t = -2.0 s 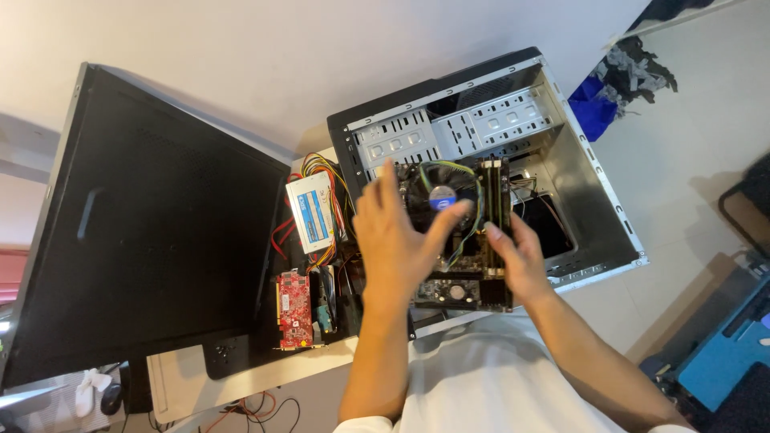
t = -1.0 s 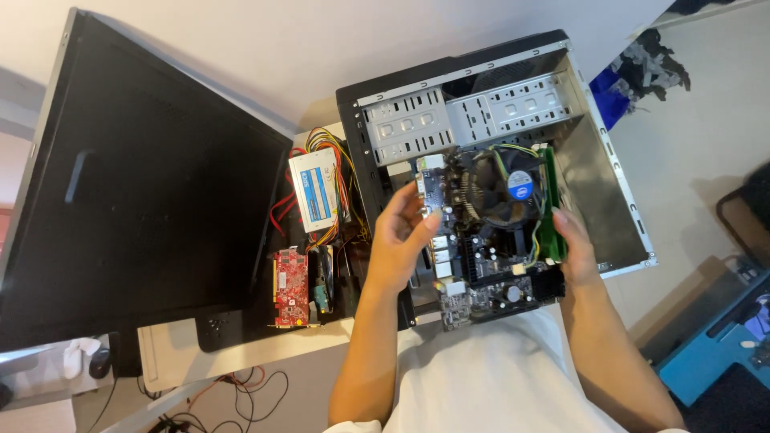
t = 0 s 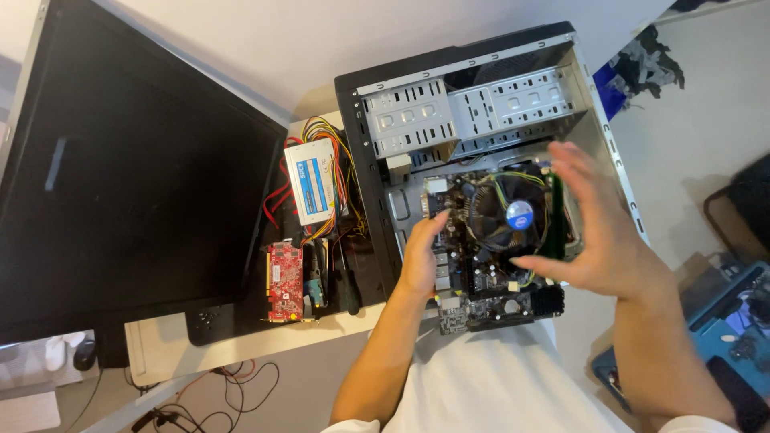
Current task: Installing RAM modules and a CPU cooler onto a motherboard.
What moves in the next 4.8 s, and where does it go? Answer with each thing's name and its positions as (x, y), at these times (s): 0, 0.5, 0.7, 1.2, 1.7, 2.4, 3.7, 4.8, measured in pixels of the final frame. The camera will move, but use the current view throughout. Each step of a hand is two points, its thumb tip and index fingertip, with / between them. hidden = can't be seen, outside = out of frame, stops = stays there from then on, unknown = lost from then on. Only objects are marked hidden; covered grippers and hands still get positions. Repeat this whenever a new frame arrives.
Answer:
motherboard with CPU cooler and RAM: (493, 249) (491, 253) (491, 253) (491, 253) (494, 254) (494, 252) (500, 251) (517, 242)
left hand: (440, 217)/(450, 223) (448, 219)/(455, 226) (450, 219)/(450, 233) (452, 220)/(461, 222) (454, 219)/(459, 218) (453, 219)/(458, 221) (471, 233)/(470, 240) (481, 260)/(456, 220)
right hand: (519, 264)/(550, 159) (503, 266)/(508, 179) (506, 263)/(516, 173) (497, 265)/(508, 178) (501, 259)/(509, 172) (499, 257)/(509, 170) (545, 235)/(598, 137) (526, 285)/(584, 202)

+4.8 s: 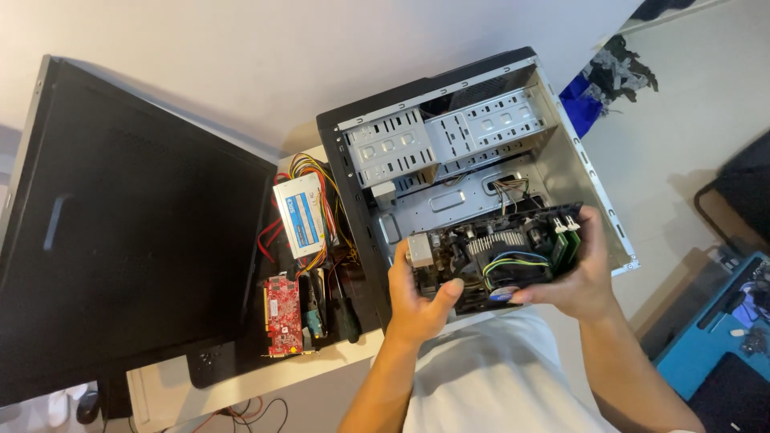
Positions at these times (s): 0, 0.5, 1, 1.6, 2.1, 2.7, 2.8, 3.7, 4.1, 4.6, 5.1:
motherboard with CPU cooler and RAM: (496, 260) (496, 265) (501, 269) (502, 271) (499, 271) (496, 265) (491, 266) (483, 281) (482, 279) (481, 283) (488, 292)
left hand: (461, 281)/(436, 244) (464, 288)/(434, 259) (469, 297)/(439, 262) (466, 304)/(436, 260) (460, 294)/(435, 259) (485, 325)/(432, 233) (489, 311)/(414, 222) (480, 319)/(412, 258) (487, 319)/(415, 250) (483, 322)/(417, 267) (489, 330)/(422, 273)
right hand: (509, 301)/(556, 216) (539, 296)/(551, 214) (547, 297)/(567, 222) (557, 298)/(573, 222) (555, 299)/(580, 221) (538, 283)/(559, 218) (532, 271)/(551, 217) (524, 314)/(542, 239) (525, 309)/(539, 242) (533, 330)/(554, 241) (516, 335)/(543, 283)

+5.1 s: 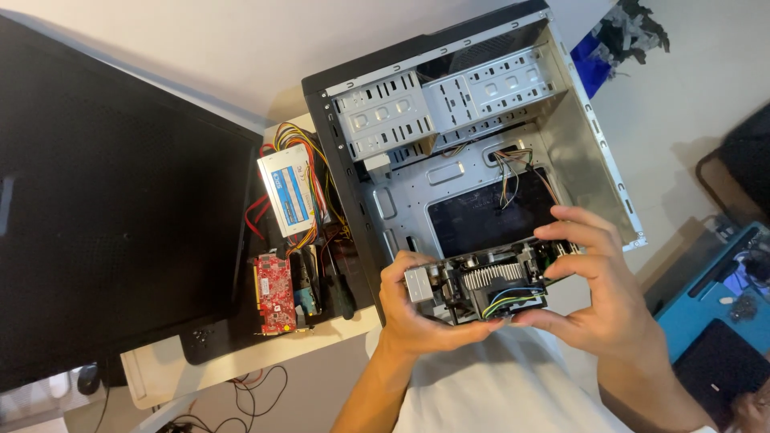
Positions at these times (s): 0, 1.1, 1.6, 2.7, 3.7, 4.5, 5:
motherboard with CPU cooler and RAM: (491, 280) (498, 297) (476, 277) (481, 283) (489, 286) (506, 298) (518, 309)
left hand: (491, 321)/(419, 260) (497, 338)/(426, 279) (455, 320)/(398, 240) (458, 325)/(405, 241) (474, 332)/(410, 253) (503, 348)/(424, 267) (467, 348)/(395, 264)
right hand: (520, 325)/(552, 271) (559, 281)/(544, 250) (544, 304)/(536, 241) (522, 319)/(544, 251) (542, 356)/(546, 255) (549, 338)/(561, 255) (548, 350)/(576, 268)

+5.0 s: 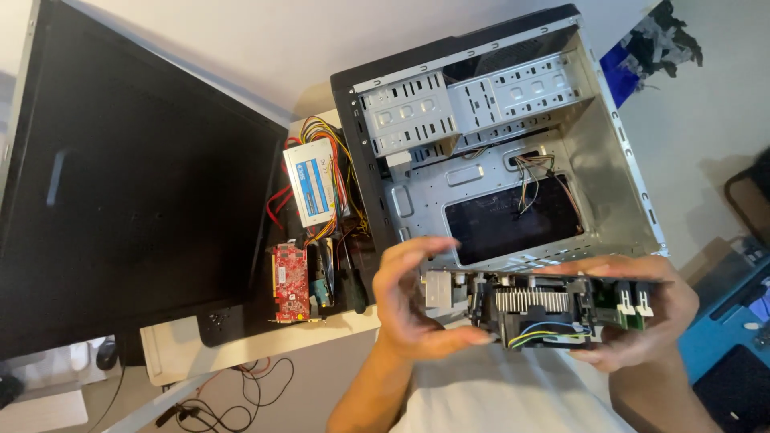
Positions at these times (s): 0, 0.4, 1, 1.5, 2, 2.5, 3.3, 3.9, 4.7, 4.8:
motherboard with CPU cooler and RAM: (535, 306) (539, 287) (543, 281) (526, 274) (527, 279) (535, 279) stops
left hand: (484, 340)/(418, 253) (478, 301)/(458, 284) (478, 295)/(447, 270) (478, 298)/(459, 247) (476, 299)/(454, 259) (470, 288)/(415, 236) (467, 283)/(460, 279) (462, 284)/(469, 290) (472, 289)/(462, 275) (469, 286)/(468, 282)
right hand: (563, 350)/(597, 270) (558, 338)/(605, 263) (561, 336)/(605, 261) (579, 305)/(583, 238) (570, 313)/(586, 247) (557, 318)/(597, 257) (548, 331)/(592, 258) stops

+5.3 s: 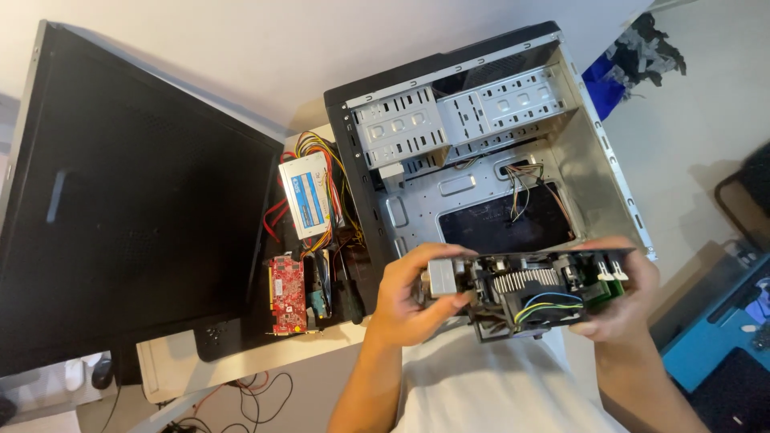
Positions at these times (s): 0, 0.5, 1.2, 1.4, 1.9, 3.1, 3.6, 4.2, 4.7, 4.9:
motherboard with CPU cooler and RAM: (527, 289) (524, 296) (519, 297) (526, 288) (506, 280) (504, 271) (519, 276) (506, 279) (494, 290) (490, 292)
left hand: (464, 295)/(459, 251) (466, 290)/(464, 268) (468, 282)/(457, 267) (461, 305)/(445, 244) (480, 311)/(469, 259) (500, 330)/(504, 295) (485, 348)/(412, 246) (468, 269)/(455, 280) (455, 266)/(447, 238) (456, 276)/(440, 257)
right hand: (573, 324)/(580, 252) (588, 329)/(574, 253) (579, 328)/(570, 253) (593, 319)/(580, 245) (564, 295)/(559, 236) (504, 348)/(532, 293) (545, 335)/(570, 254) (579, 288)/(552, 224) (559, 287)/(535, 222) (573, 285)/(560, 186)

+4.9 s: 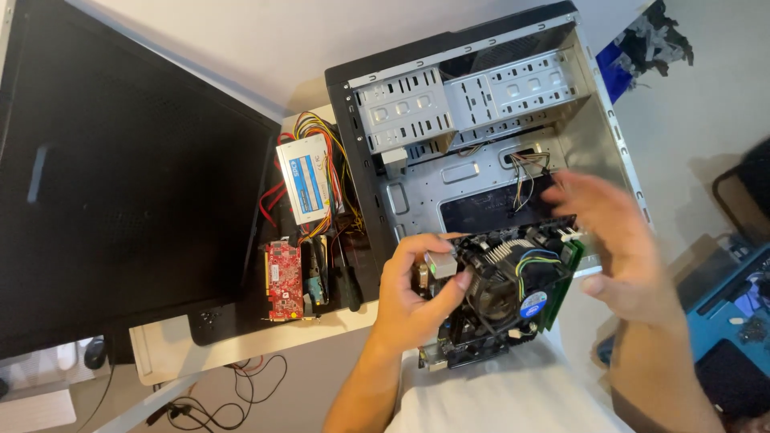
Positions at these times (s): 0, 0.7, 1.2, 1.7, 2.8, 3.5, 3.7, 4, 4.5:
motherboard with CPU cooler and RAM: (498, 290) (512, 287) stops
left hand: (463, 273)/(447, 252) (494, 297)/(479, 276) (486, 297)/(480, 276) (491, 294)/(479, 275) (499, 300)/(481, 281) (499, 299)/(481, 280) (494, 298)/(481, 279) (493, 296)/(478, 277) (500, 296)/(481, 278)
right hand: (587, 286)/(576, 181) (517, 304)/(528, 289) (522, 301)/(537, 289) (515, 299)/(526, 283) (515, 301)/(533, 291) (519, 303)/(535, 290) (519, 302)/(537, 289) (519, 297)/(523, 281) (521, 297)/(536, 288)

